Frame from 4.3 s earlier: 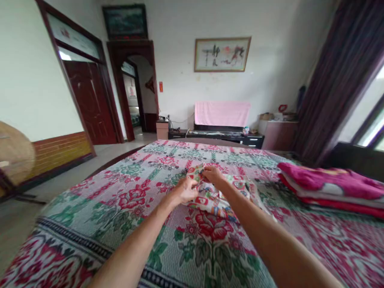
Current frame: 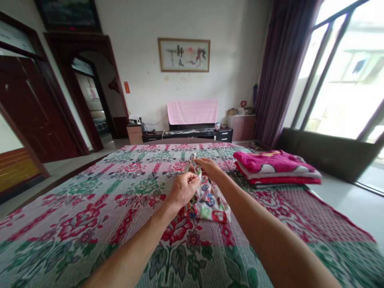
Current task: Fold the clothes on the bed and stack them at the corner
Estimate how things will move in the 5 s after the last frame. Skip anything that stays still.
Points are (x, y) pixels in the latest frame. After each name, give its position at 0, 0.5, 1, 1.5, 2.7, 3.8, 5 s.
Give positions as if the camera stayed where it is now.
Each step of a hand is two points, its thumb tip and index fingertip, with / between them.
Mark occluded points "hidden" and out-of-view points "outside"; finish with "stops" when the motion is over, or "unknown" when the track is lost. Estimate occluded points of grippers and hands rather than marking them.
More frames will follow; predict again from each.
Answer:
left hand: (200, 179)/(199, 182) (214, 202)/(210, 192) (213, 201)/(215, 204) (203, 188)/(205, 184) (199, 182)/(195, 176) (193, 186)/(190, 189) (192, 188)/(188, 192)
right hand: (193, 159)/(196, 164) (207, 174)/(207, 168) (211, 174)/(208, 169) (212, 173)/(207, 167) (203, 181)/(201, 176) (212, 183)/(217, 184) (212, 181)/(212, 183)

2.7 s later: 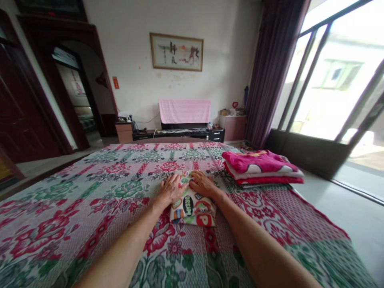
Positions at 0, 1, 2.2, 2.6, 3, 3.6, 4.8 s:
white garment with colorful print: (192, 202) (192, 199) (192, 198) (189, 199) (188, 198) (188, 198) (180, 193)
left hand: (186, 183)/(183, 177) (179, 188)/(176, 191) (178, 189)/(174, 194) (178, 185)/(176, 187) (179, 182)/(175, 185) (180, 198)/(184, 183) (166, 182)/(159, 177)
right hand: (190, 182)/(189, 177) (200, 184)/(204, 185) (199, 182)/(200, 183) (198, 180)/(199, 177) (200, 181)/(204, 168) (204, 178)/(207, 170) (206, 178)/(206, 179)

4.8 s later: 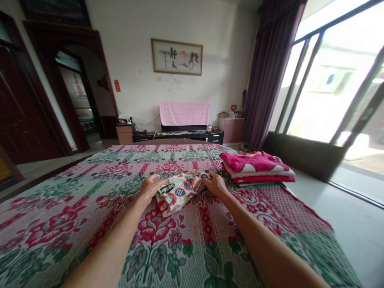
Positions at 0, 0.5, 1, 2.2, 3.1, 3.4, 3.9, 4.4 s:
left hand: (167, 180)/(160, 176) (165, 186)/(163, 174) (164, 184)/(159, 177) (163, 185)/(161, 191) (161, 185)/(159, 190) (162, 185)/(159, 190) (165, 189)/(164, 188) (163, 189)/(164, 189)

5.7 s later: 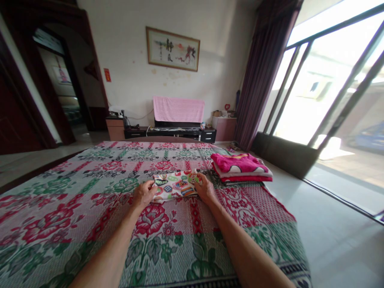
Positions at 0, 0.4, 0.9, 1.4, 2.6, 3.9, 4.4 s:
white garment with colorful print: (174, 186) (175, 184) (209, 163) (235, 157) (238, 160) stops
left hand: (156, 186)/(156, 183) (156, 184)/(156, 181) (190, 165)/(191, 160) (225, 158)/(221, 151) (162, 189)/(164, 185) stops
right hand: (197, 183)/(196, 175) (198, 183)/(196, 175) (237, 157)/(233, 148) (261, 151)/(262, 143) (182, 193)/(179, 196) stops

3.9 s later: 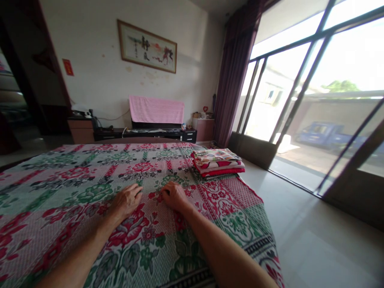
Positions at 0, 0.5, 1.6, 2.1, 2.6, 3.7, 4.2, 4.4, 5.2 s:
white garment with colorful print: (215, 155) (215, 155) (215, 155) (215, 155) (215, 155) (205, 150) (150, 150) (146, 154) (143, 161)
stack of folded pink and red clothes: (218, 167) (218, 167) (218, 167) (218, 167) (218, 167) (214, 161) (167, 161) (157, 166) (139, 172)
left hand: (141, 192)/(143, 189) (141, 192)/(144, 189) (141, 192)/(144, 190) (140, 192)/(142, 189) (186, 168)/(187, 159) (197, 162)/(201, 158) (142, 171)/(148, 167) (136, 177)/(143, 171) (131, 174)/(138, 173)
right hand: (165, 192)/(160, 193) (165, 191)/(160, 193) (184, 177)/(178, 171) (216, 172)/(218, 167) (219, 168)/(221, 168) (206, 161)/(206, 159) (162, 163)/(162, 161) (158, 167)/(159, 168) (151, 183)/(146, 169)

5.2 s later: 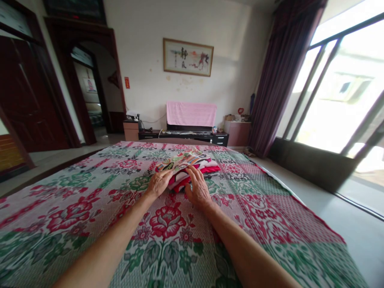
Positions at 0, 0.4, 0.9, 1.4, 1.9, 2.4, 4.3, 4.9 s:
white garment with colorful print: (181, 161) (180, 160) (179, 160) (164, 169) (167, 184) (158, 188) (146, 189) (143, 187)
left hand: (171, 172)/(176, 172) (176, 174)/(177, 177) (154, 165)/(156, 169) (122, 165)/(122, 165) (169, 168)/(170, 163) (171, 172)/(171, 174) (146, 167)/(144, 159) (135, 167)/(131, 170)
right hand: (189, 184)/(185, 169) (188, 185)/(184, 170) (188, 187)/(183, 172) (189, 184)/(184, 174) (184, 188)/(182, 171) (178, 193)/(169, 182) (178, 190)/(174, 179) (182, 188)/(179, 174)

